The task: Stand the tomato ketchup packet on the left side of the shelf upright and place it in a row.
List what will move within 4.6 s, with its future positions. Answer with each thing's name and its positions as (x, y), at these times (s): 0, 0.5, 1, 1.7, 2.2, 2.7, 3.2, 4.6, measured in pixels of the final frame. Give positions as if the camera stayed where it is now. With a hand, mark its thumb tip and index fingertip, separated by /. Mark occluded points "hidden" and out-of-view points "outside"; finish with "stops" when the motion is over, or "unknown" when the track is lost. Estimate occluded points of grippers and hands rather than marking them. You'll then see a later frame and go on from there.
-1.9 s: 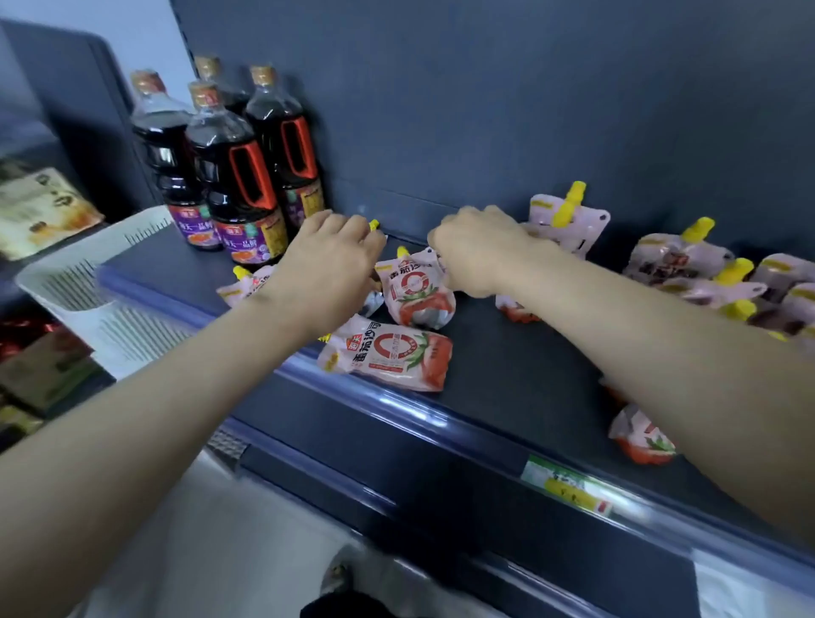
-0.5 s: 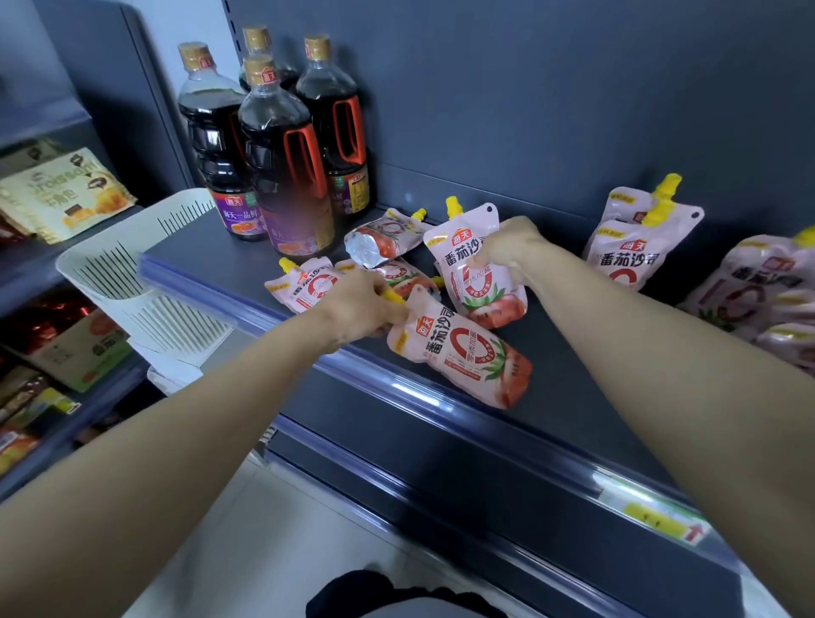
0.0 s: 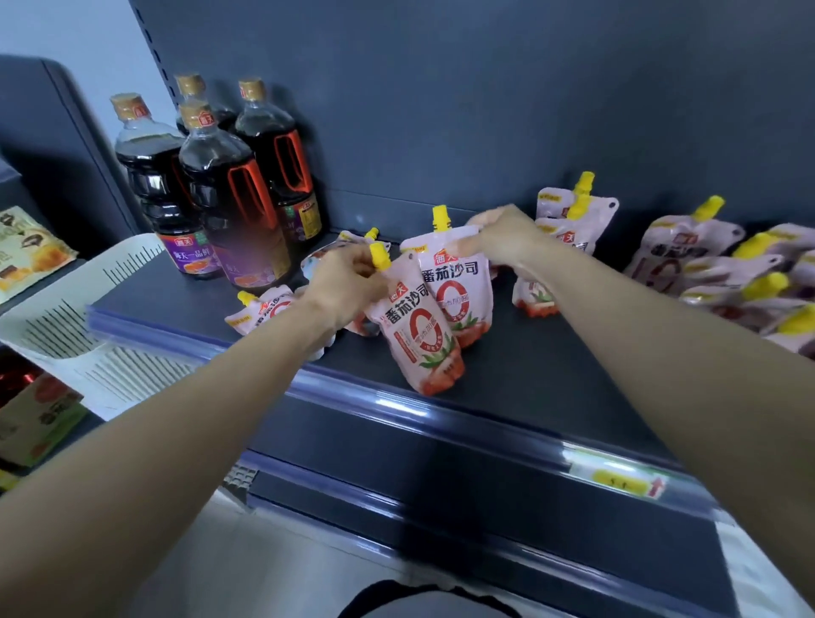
pink ketchup pouch: (418, 325) (477, 321) (547, 327) (553, 341) stops
pink ketchup pouch: (455, 283) (558, 292) (591, 280) (544, 291) stops
pink ketchup pouch: hidden (499, 251) (499, 251) (499, 251) (499, 251) (499, 251) (400, 264) (440, 199)
pink ketchup pouch: (334, 252) (334, 252) (334, 252) (334, 252) (334, 252) (334, 252) (334, 252) (353, 257)
left hand: (387, 285)/(391, 277) (481, 286)/(481, 282) (561, 296)/(569, 287) (497, 205)/(499, 182) (333, 186)/(338, 134) (322, 241)/(330, 213) (307, 279)/(312, 249) (369, 247)/(354, 236)
right hand: (448, 251)/(453, 239) (574, 257)/(586, 252) (609, 255)/(598, 241) (550, 174)/(556, 133) (417, 155)/(410, 105) (409, 251)/(399, 235) (432, 297)/(400, 266) (490, 187)/(487, 190)

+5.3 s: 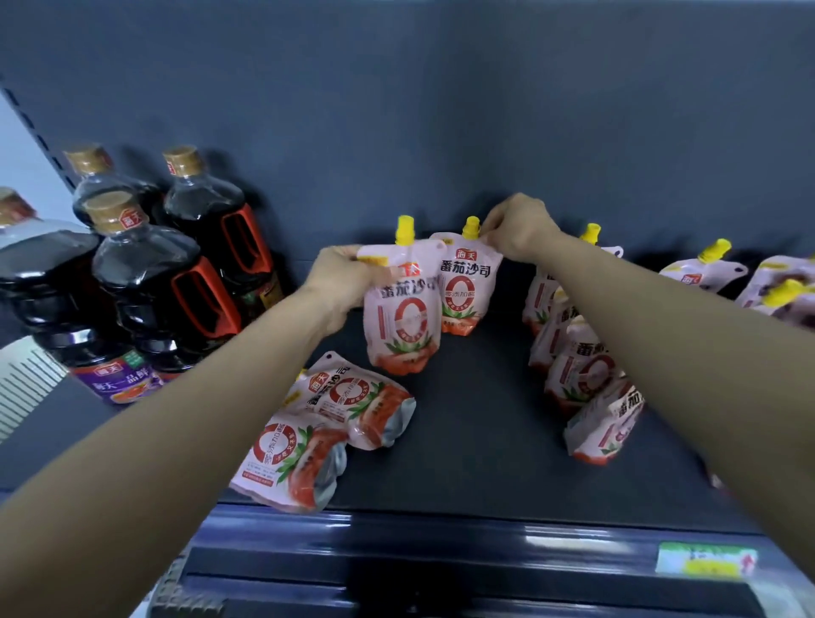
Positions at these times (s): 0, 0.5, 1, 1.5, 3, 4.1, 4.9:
pink ketchup pouch: (466, 283) (462, 251) stops
pink ketchup pouch: (404, 306) (457, 313) (459, 319) (454, 298) stops
pink ketchup pouch: (357, 401) (357, 401) (357, 401) (357, 401) (341, 387) (446, 366) (446, 343)
pink ketchup pouch: (289, 456) (289, 456) (289, 456) (289, 456) (286, 446) (387, 428) (444, 435)
left hand: (400, 282)/(398, 268) (459, 287)/(454, 288) (462, 292)/(455, 282) (369, 306)/(367, 263) (265, 444)/(225, 451) (380, 383)/(375, 384) (439, 388)/(434, 390)
right hand: (490, 232)/(483, 231) (518, 223)/(502, 230) (516, 222)/(500, 228) (436, 248)/(445, 232) (320, 388)/(330, 357) (470, 316)/(459, 310) (492, 305)/(478, 283)

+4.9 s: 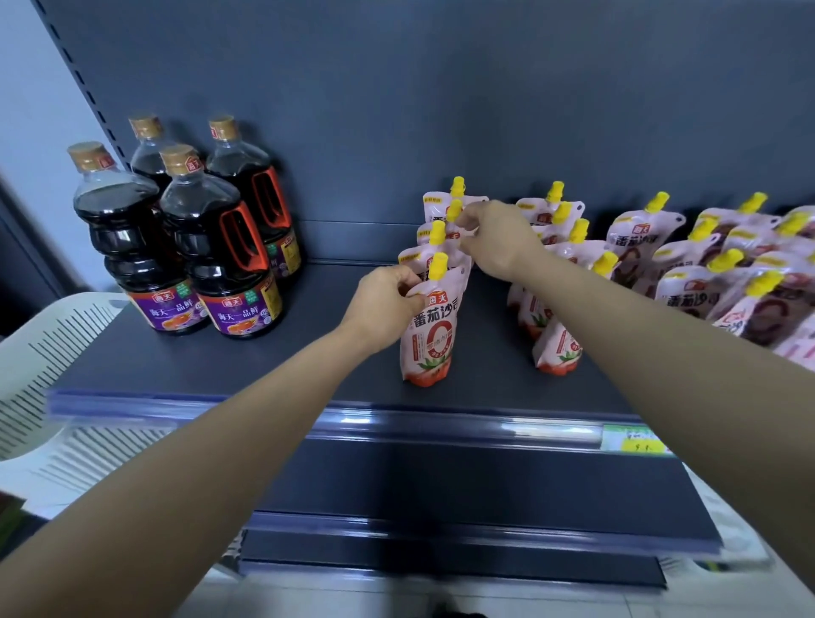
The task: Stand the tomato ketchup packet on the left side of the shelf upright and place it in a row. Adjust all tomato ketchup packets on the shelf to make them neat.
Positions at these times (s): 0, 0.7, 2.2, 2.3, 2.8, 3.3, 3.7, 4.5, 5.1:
left hand: (428, 297)/(424, 299) (470, 252)/(476, 208) outside outside outside outside outside outside outside
right hand: (470, 235)/(460, 222) (539, 236)/(534, 196) outside outside outside outside outside outside outside

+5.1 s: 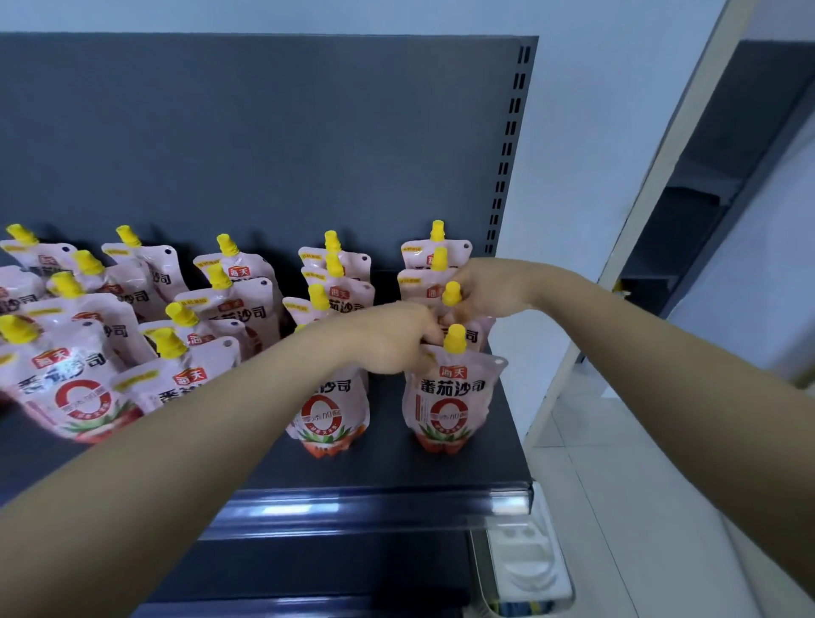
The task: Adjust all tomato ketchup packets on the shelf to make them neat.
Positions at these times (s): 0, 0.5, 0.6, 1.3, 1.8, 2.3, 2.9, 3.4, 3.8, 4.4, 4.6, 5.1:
pink ketchup pouch: (450, 399) (458, 427) (459, 427) (447, 422) (450, 426) stops
pink ketchup pouch: (461, 325) (448, 324) (449, 324) (452, 330) (449, 334) (448, 336) (451, 341) (433, 358) stops
pink ketchup pouch: (327, 410) (327, 410) (327, 410) (327, 410) (327, 410) (327, 410) (327, 410) (327, 410) (323, 398) (313, 420) (312, 422) (305, 432)
pink ketchup pouch: (318, 312) (318, 312) (318, 312) (318, 312) (318, 312) (318, 312) (318, 312) (318, 312) (314, 322) (310, 338) (308, 340) (306, 343)
left hand: (433, 366)/(414, 367) (448, 385)/(426, 388) (448, 389)/(423, 391) (433, 394)/(413, 404) (439, 400)/(426, 409) (457, 403)/(447, 404) (449, 394)/(443, 394) (313, 358)/(313, 332) (275, 371)/(285, 373) (254, 392)/(278, 388) (257, 392)/(280, 392) (273, 400)/(279, 400)
right hand: (450, 320)/(463, 321) (438, 318)/(437, 319) (439, 316)/(443, 321) (445, 331)/(460, 342) (445, 333)/(466, 346) (450, 330)/(463, 337) (452, 334)/(466, 338) (356, 305)/(360, 296) (339, 324)/(351, 323) (327, 324)/(338, 314) (327, 325)/(333, 313) (321, 323)/(325, 307)

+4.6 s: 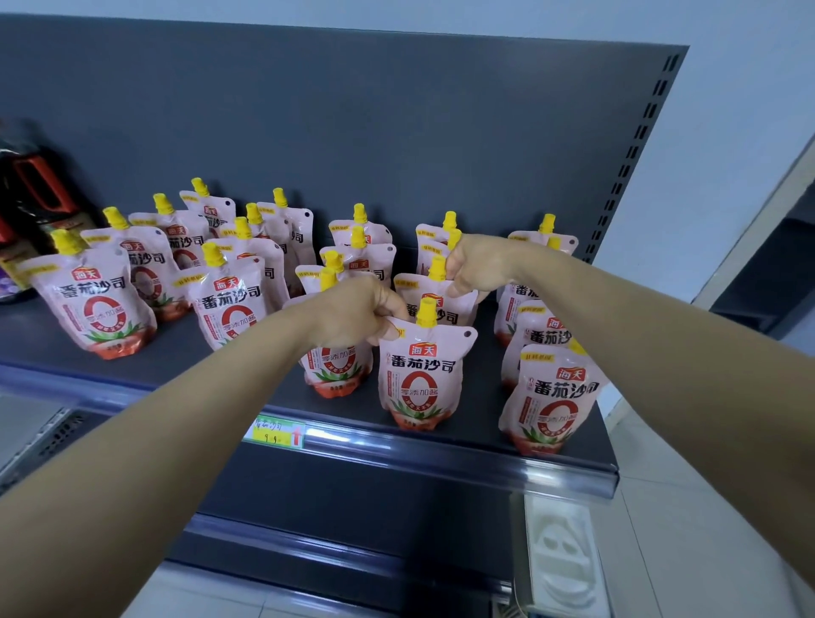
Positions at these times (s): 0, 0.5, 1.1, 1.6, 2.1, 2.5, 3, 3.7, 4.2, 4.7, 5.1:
pink ketchup pouch: (437, 298) (436, 300) (432, 302) (433, 305) (435, 310) (433, 318) stops
pink ketchup pouch: (437, 255) (437, 255) (437, 255) (453, 270) (444, 274) (445, 275) (444, 281) stops
left hand: (391, 334)/(409, 337) (412, 339)/(419, 339) (403, 270)/(415, 260) (406, 288)/(402, 292) (413, 293)/(401, 294) (433, 265)/(412, 278) (413, 262)/(403, 258) (420, 262)/(403, 258) (422, 257)/(406, 253) (401, 219)/(405, 217) (326, 245)/(327, 256)
right hand: (450, 289)/(451, 282) (445, 287)/(445, 276) (487, 246)/(470, 246) (455, 261)/(471, 262) (447, 264)/(460, 258) (462, 254)/(459, 256) (449, 239)/(461, 242) (459, 229)/(465, 234) (482, 204)/(477, 212) (450, 198)/(444, 203) (352, 264)/(354, 265)

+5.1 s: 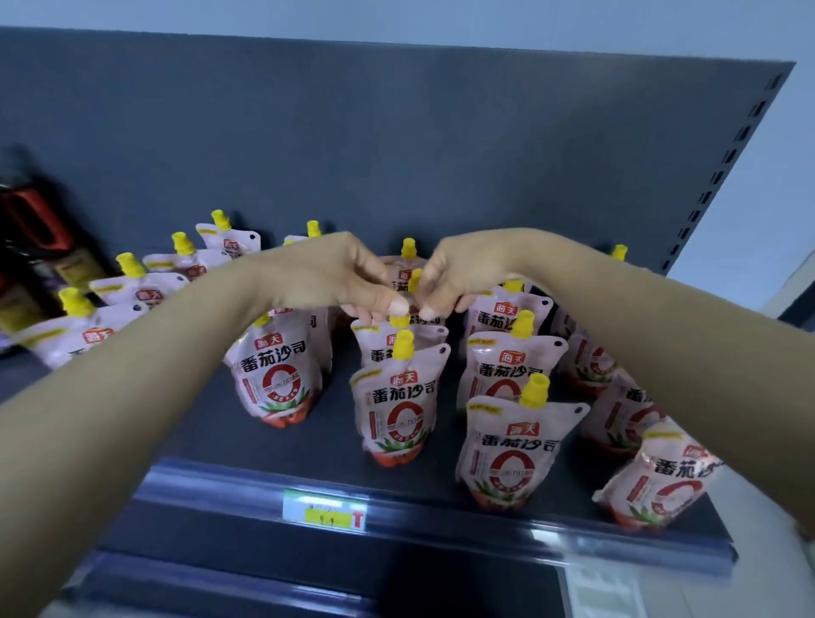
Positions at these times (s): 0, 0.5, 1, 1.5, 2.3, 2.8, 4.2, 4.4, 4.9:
pink ketchup pouch: (400, 405) (383, 421) (372, 429) stops
pink ketchup pouch: (414, 293) (414, 293) (414, 293) (414, 293) (413, 303) (407, 299) (403, 307) (404, 306) (400, 301)
left hand: (413, 312)/(402, 318) (368, 385)/(338, 386) (360, 388)/(354, 389) (340, 393)/(343, 393) (363, 329)/(369, 324) (362, 326)/(363, 328) (376, 290)/(384, 287) (374, 293)/(365, 296) (376, 290)/(360, 290)
right hand: (419, 318)/(416, 315) (405, 344)/(421, 330) (393, 336)/(415, 324) (391, 339)/(413, 326) (421, 295)/(397, 283) (395, 282)/(413, 282) (399, 255)/(403, 252) (395, 251)/(402, 255) (405, 249)/(412, 247)

